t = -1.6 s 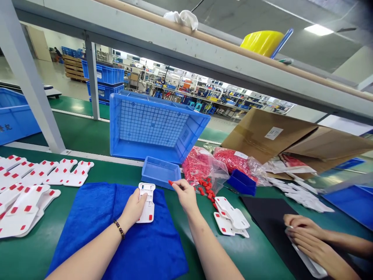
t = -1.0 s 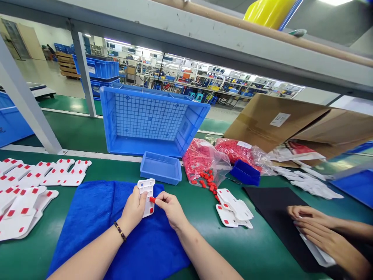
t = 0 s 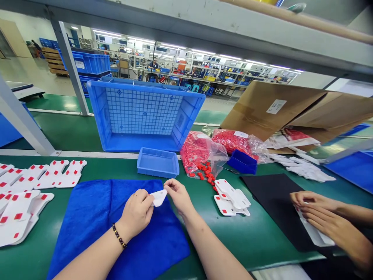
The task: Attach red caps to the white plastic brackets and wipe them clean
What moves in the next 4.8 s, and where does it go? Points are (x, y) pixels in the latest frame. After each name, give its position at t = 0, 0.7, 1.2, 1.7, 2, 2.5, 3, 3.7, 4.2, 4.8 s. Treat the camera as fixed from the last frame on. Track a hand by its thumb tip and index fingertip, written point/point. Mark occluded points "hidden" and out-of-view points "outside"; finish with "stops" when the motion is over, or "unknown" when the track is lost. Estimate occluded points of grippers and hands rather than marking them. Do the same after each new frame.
white plastic bracket: (156, 198) (155, 213) (155, 208) (156, 208) (155, 208) (155, 206) (156, 207) (157, 207) stops
left hand: (151, 203)/(153, 204) (147, 222)/(155, 203) (150, 217)/(154, 202) (151, 216)/(154, 201) (150, 215)/(153, 201) (150, 214)/(152, 202) (150, 217)/(154, 202) (156, 205)/(153, 203) (155, 207)/(153, 203) (154, 221)/(157, 192)
right hand: (163, 186)/(165, 187) (161, 222)/(159, 208) (161, 214)/(159, 206) (159, 217)/(159, 206) (159, 215)/(159, 206) (158, 216)/(159, 206) (164, 216)/(159, 203) (165, 213)/(161, 206) (164, 212)/(161, 208) (167, 213)/(161, 199)

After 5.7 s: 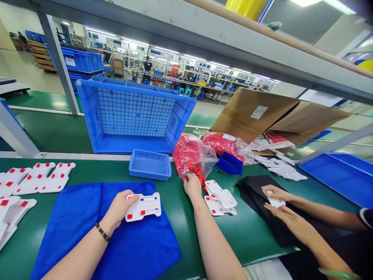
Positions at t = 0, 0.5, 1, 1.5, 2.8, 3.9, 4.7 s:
white plastic bracket: (143, 207) (141, 205) (140, 206) (140, 205) (145, 208) (144, 197) (146, 211)
small red cap: (143, 212) (140, 211) (139, 211) (140, 210) (142, 214) hidden (145, 204)
small red cap: hidden (182, 175) (158, 166) (156, 166) (148, 202) (144, 194) (148, 212)
left hand: (141, 195)/(136, 201) (137, 198)/(135, 198) (136, 197)/(133, 200) (136, 195)/(136, 198) (141, 199)/(138, 203) (136, 203)/(141, 204) (140, 223)/(144, 201)
right hand: (185, 179)/(184, 177) (183, 175)/(182, 173) (158, 166)/(157, 166) (156, 167)/(155, 167) (148, 203)/(149, 204) (152, 202)/(146, 193) (155, 216)/(145, 196)

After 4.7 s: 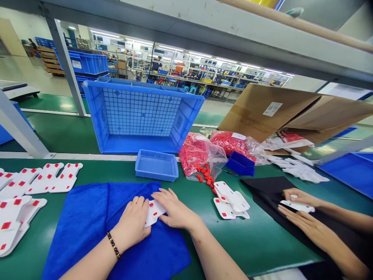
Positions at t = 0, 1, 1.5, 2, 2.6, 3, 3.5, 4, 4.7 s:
white plastic bracket: (153, 212) (153, 217) (153, 217) (153, 216) (156, 217) (157, 217) (157, 213) (155, 208) (147, 207)
small red cap: (155, 214) (154, 220) (155, 221) (154, 222) (154, 221) (155, 221) (154, 218) (152, 208) (146, 203)
small red cap: hidden hidden hidden hidden hidden hidden hidden (202, 176) (168, 164)
left hand: (147, 225)/(151, 202) (151, 226)/(150, 210) (151, 225)/(151, 210) (151, 226)/(151, 209) (152, 229)/(150, 211) (153, 236)/(152, 205) (152, 227)/(157, 199) (149, 216)/(148, 193) (141, 197)/(140, 202)
right hand: (163, 218)/(151, 197) (158, 226)/(157, 212) (158, 227)/(156, 210) (157, 231)/(156, 212) (154, 221)/(156, 210) (162, 193)/(166, 199) (199, 177)/(198, 175) (200, 177)/(200, 175) (169, 166)/(167, 166)

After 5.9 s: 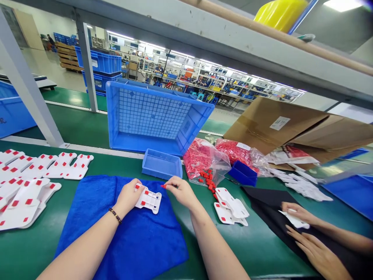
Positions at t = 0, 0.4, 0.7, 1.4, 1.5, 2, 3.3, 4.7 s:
white plastic bracket: (147, 199) (149, 199) (150, 199) (152, 198) (152, 192) (153, 206) (156, 213) (151, 203)
small red cap: (146, 192) (148, 193) (149, 193) (151, 194) (151, 192) (148, 211) hidden hidden
small red cap: (164, 187) (161, 197) (160, 198) (162, 198) (162, 200) (161, 211) (159, 217) (161, 210)
left hand: (144, 187)/(143, 188) (144, 187)/(144, 188) (146, 187)/(145, 188) (147, 190)/(146, 191) (148, 190)/(145, 193) (156, 222)/(157, 197) (155, 222)/(154, 209) (152, 213)/(158, 200)
right hand: (167, 184)/(164, 186) (163, 196)/(161, 198) (162, 197)/(161, 200) (164, 198)/(159, 191) (166, 197)/(161, 192) (164, 217)/(158, 197) (161, 221)/(159, 209) (200, 179)/(201, 180)

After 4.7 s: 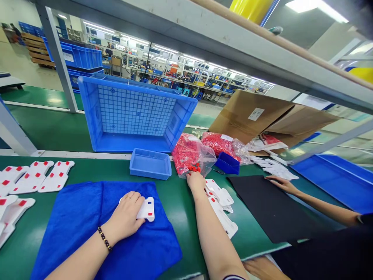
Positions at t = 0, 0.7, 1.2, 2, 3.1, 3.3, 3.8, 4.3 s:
white plastic bracket: (140, 208) (138, 209) (133, 195) (132, 199) (143, 191) (148, 194) (149, 210) (147, 211)
small red cap: (150, 214) (147, 214) (140, 202) (129, 184) hidden hidden hidden hidden
small red cap: hidden (159, 169) (160, 161) (140, 183) hidden hidden hidden hidden
left hand: (142, 218)/(147, 204) (140, 218)/(145, 203) (134, 196)/(136, 197) (131, 189)/(130, 195) (136, 197)/(139, 186) (130, 191)/(133, 181) (143, 225)/(144, 198) (143, 222)/(146, 202)
right hand: (189, 175)/(190, 175) (160, 168)/(159, 168) (161, 160)/(159, 160) (144, 185)/(143, 186) (150, 189)/(147, 184) (150, 204)/(145, 200) (151, 225)/(147, 201) (150, 223)/(149, 206)

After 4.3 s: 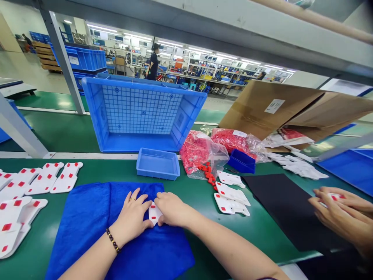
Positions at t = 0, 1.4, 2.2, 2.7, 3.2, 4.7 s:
white plastic bracket: (156, 213) (162, 211) (161, 200) (160, 199) (170, 189) (114, 174)
left hand: (152, 225)/(154, 203) (153, 219)/(155, 200) (149, 204)/(154, 196) (148, 202)/(153, 199) (145, 199)/(144, 184) (111, 180)/(114, 180)
right hand: (159, 226)/(157, 207) (170, 223)/(164, 205) (168, 208)/(161, 193) (168, 206)/(161, 192) (172, 197)/(168, 184) (157, 201)/(157, 196)

